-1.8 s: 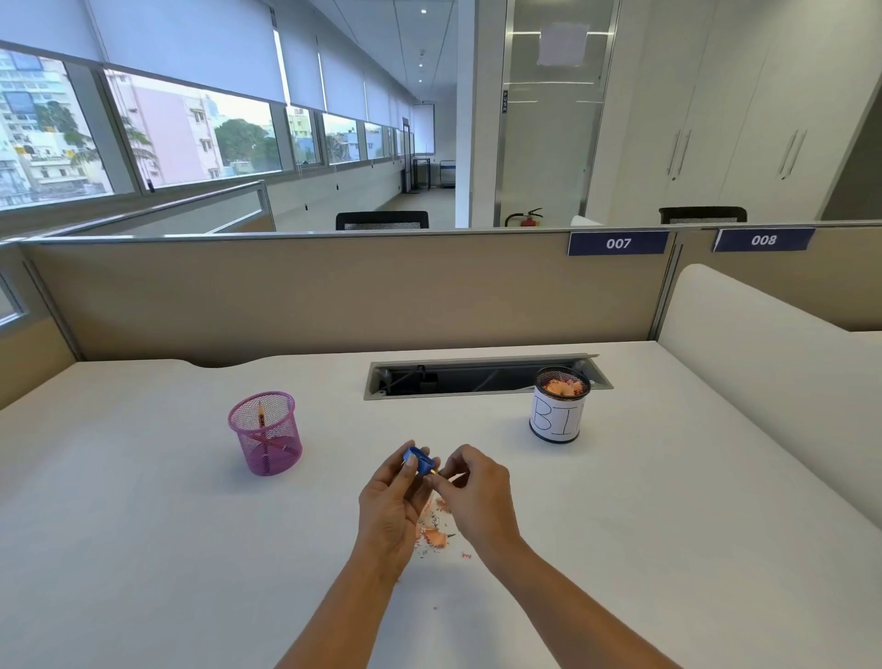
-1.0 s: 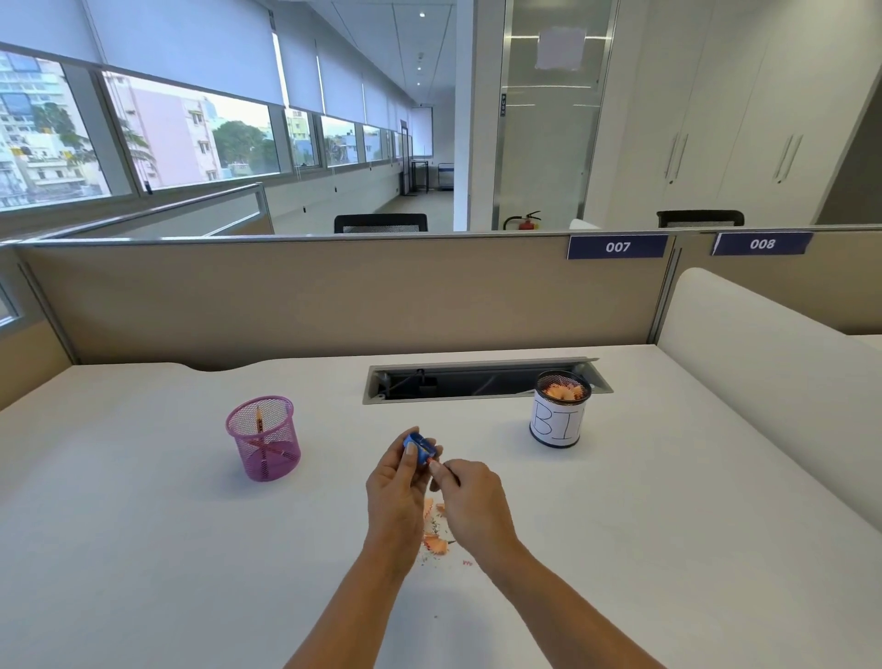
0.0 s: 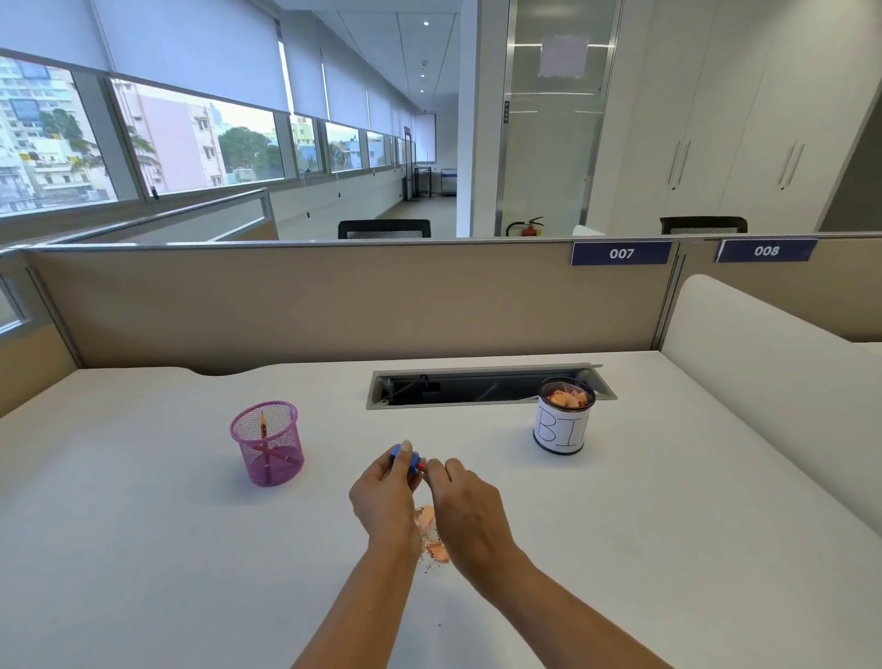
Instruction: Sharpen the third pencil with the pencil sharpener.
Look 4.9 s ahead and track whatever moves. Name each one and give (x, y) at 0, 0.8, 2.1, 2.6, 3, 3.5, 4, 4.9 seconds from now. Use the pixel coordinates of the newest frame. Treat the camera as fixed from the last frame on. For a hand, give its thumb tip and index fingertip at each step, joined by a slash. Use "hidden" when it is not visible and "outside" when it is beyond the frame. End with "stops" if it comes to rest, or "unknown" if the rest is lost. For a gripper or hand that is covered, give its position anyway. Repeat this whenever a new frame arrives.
left hand: (407, 444)/(404, 443) (413, 440)/(423, 431) (412, 442)/(420, 434) (411, 444)/(411, 445) (415, 439)/(424, 428) (407, 445)/(420, 438) (409, 446)/(404, 454) (411, 437)/(430, 432)
right hand: (427, 533)/(425, 499) (428, 461)/(422, 477) (422, 466)/(425, 476) (429, 519)/(432, 504) (432, 456)/(425, 483) (422, 466)/(422, 480) (424, 534)/(425, 507) (427, 455)/(418, 468)

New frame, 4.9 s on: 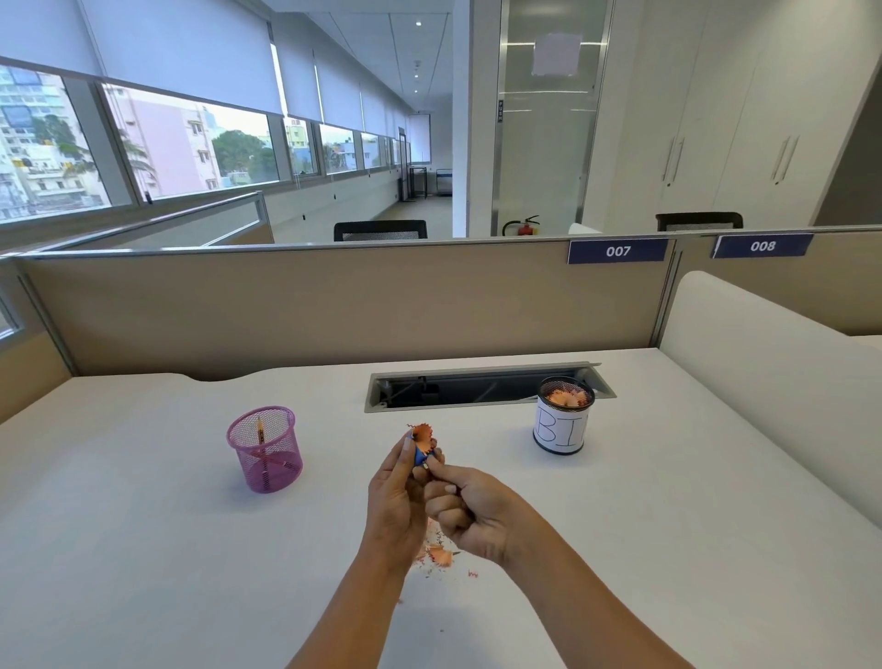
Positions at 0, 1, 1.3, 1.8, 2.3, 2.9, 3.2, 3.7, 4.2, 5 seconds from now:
blue pencil sharpener: (420, 454) (417, 450) (422, 448) (421, 455) (422, 453) (421, 452) (414, 452) (413, 459) (420, 434) (413, 446)
short red pencil: (430, 472) (431, 463) (432, 460) (433, 465) (436, 462) (432, 469) (434, 467) (429, 466) (429, 461) (429, 453)
curled orange pencil shaving: (423, 437) (421, 437) (428, 430) (419, 437) (423, 439) (424, 432) (414, 434) (412, 443) (424, 415) (409, 427)
left hand: (410, 441)/(428, 436) (409, 442)/(411, 428) (412, 436)/(427, 424) (416, 441)/(418, 440) (425, 438)/(426, 441) (410, 441)/(429, 430) (411, 444)/(413, 438) (411, 441)/(408, 443) (408, 425)/(418, 406) (410, 430)/(406, 432)
right hand: (426, 459)/(416, 472) (430, 448)/(424, 477) (432, 455)/(428, 471) (425, 462)/(429, 462) (432, 448)/(433, 454) (431, 455)/(419, 470) (429, 457)/(434, 454) (426, 462)/(437, 466) (432, 442)/(435, 471) (433, 473)/(428, 454)

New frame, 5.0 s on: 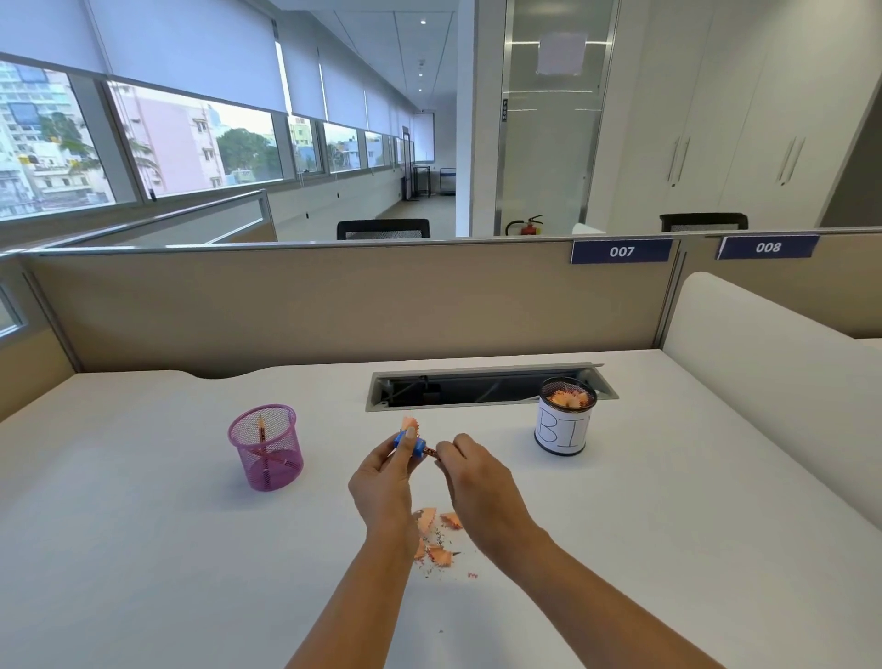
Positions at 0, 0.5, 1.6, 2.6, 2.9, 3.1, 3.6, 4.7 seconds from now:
blue pencil sharpener: (413, 446) (409, 447) (408, 457) (425, 441) (420, 444) (417, 447) (425, 445) (414, 467)
short red pencil: (430, 452) (422, 452) (425, 463) (435, 456) (435, 456) (433, 454) hidden (431, 475)
curled orange pencil shaving: (409, 426) (409, 430) (405, 436) (428, 417) (418, 423) (414, 426) (425, 424) (402, 448)
left hand: (411, 430)/(407, 431) (404, 434)/(403, 426) (405, 435)/(396, 446) (418, 422)/(437, 415) (417, 430)/(417, 426) (415, 428)/(408, 433) (415, 433)/(421, 418) (380, 433)/(408, 434)
right hand: (433, 473)/(428, 454) (416, 454)/(424, 466) (437, 526)/(428, 489) (435, 442)/(426, 458) (432, 456)/(435, 454) (429, 466)/(428, 451) (439, 439)/(430, 457) (421, 474)/(417, 466)

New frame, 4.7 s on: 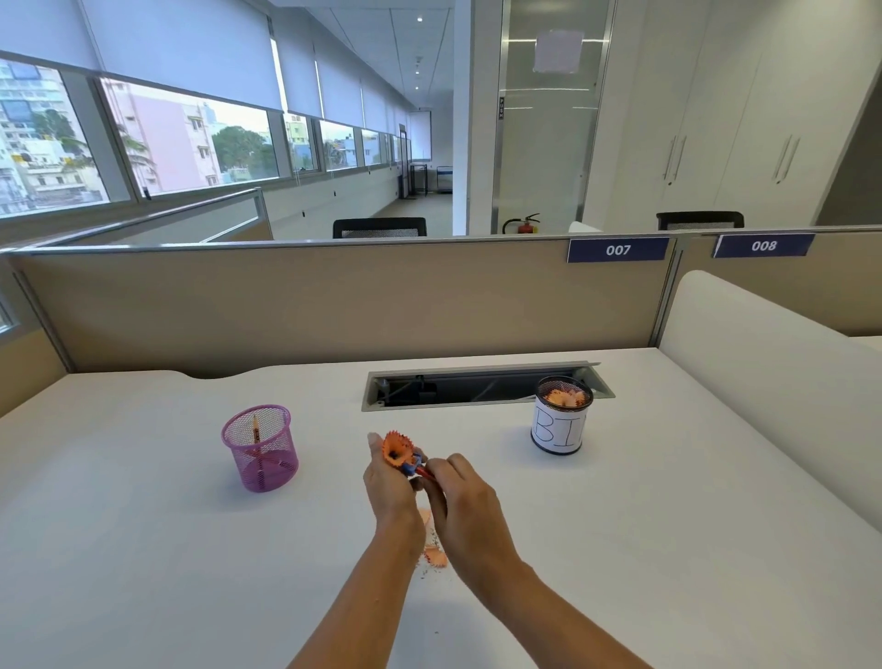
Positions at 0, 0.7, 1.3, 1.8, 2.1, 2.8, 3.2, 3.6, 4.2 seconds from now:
left hand: (375, 434)/(403, 435) (378, 419)/(410, 444) (373, 431)/(405, 444) (370, 429)/(410, 448) (378, 423)/(414, 443) (372, 433)/(409, 450) (364, 439)/(402, 452) (380, 426)/(416, 448) (385, 425)/(408, 449)
right hand: (416, 475)/(412, 466) (420, 463)/(410, 501) (421, 492)/(426, 470) (414, 491)/(421, 496) (425, 464)/(415, 499) (429, 488)/(430, 482) (421, 529)/(420, 500) (429, 469)/(422, 499) (409, 501)/(417, 496)

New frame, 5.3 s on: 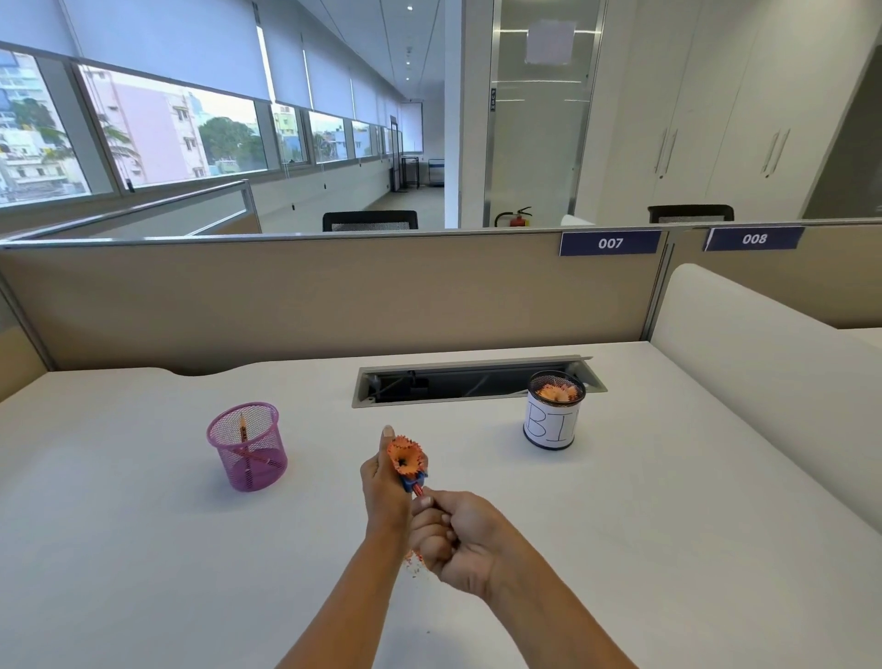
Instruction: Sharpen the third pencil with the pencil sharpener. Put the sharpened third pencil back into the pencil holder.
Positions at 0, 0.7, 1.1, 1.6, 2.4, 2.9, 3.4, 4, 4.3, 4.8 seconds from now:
blue pencil sharpener: (413, 479) (394, 497) (400, 496) (384, 530) (371, 542) (360, 542) (340, 525) (299, 522) stops
short red pencil: (419, 492) (438, 508) (448, 516) (463, 533) (453, 536) (453, 546) (433, 532) (283, 429) (257, 416) (266, 446)
curled orange pencil shaving: (407, 457) (398, 482) (452, 561) stops
left hand: (388, 428)/(417, 467) (375, 447)/(395, 490) (431, 471)/(399, 506) (420, 514)/(381, 531) (394, 549)/(377, 541) (376, 545)/(366, 534) (361, 530)/(347, 521) (311, 523)/(300, 507) (309, 522)/(296, 508) (314, 523)/(303, 511)
right hand: (419, 491)/(431, 508) (448, 506)/(441, 535) (459, 514)/(448, 536) (458, 523)/(454, 516) (453, 527)/(442, 520) (450, 535)/(441, 527) (428, 524)/(418, 518) (278, 422)/(278, 414) (255, 404)/(256, 403) (266, 393)/(269, 399)

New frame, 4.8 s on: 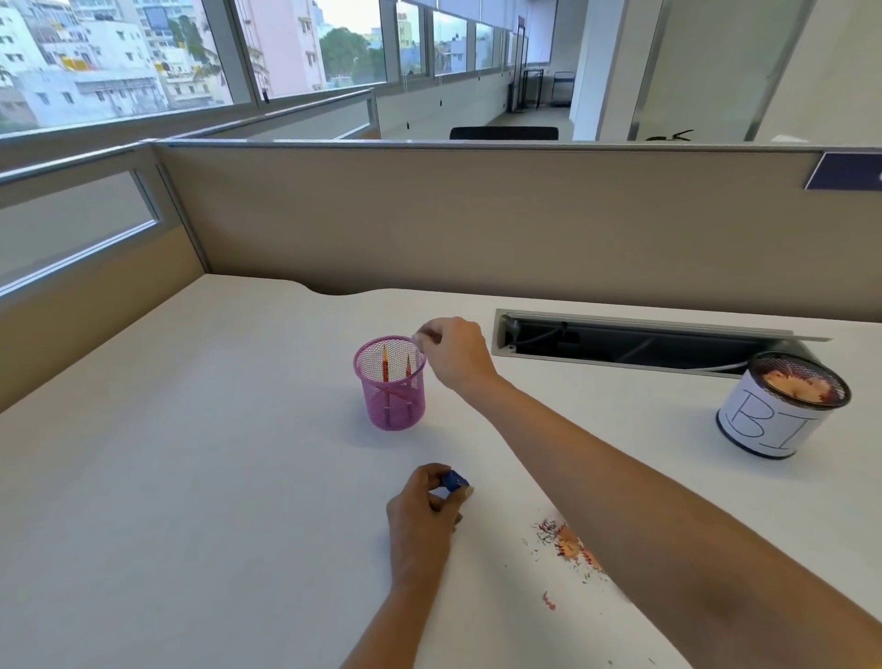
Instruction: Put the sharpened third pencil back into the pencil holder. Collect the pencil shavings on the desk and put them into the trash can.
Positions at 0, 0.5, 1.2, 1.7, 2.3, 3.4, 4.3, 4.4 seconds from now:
blue pencil sharpener: (452, 481) (466, 481) (566, 518) (591, 521) (645, 529) hidden (705, 579) (705, 579)
left hand: (465, 487)/(454, 471) (477, 491)/(472, 470) (579, 535)/(558, 482) (597, 529)/(589, 481) (557, 527)/(527, 474) (528, 501)/(497, 460) (530, 488)/(499, 450) (530, 489)/(499, 452)
right hand: (420, 330)/(419, 336) (581, 482)/(559, 485) (625, 509)/(612, 490) (604, 544)/(583, 484) (633, 530)/(630, 504) (649, 553)/(635, 543) (783, 363)/(778, 363) (780, 354)/(784, 344)

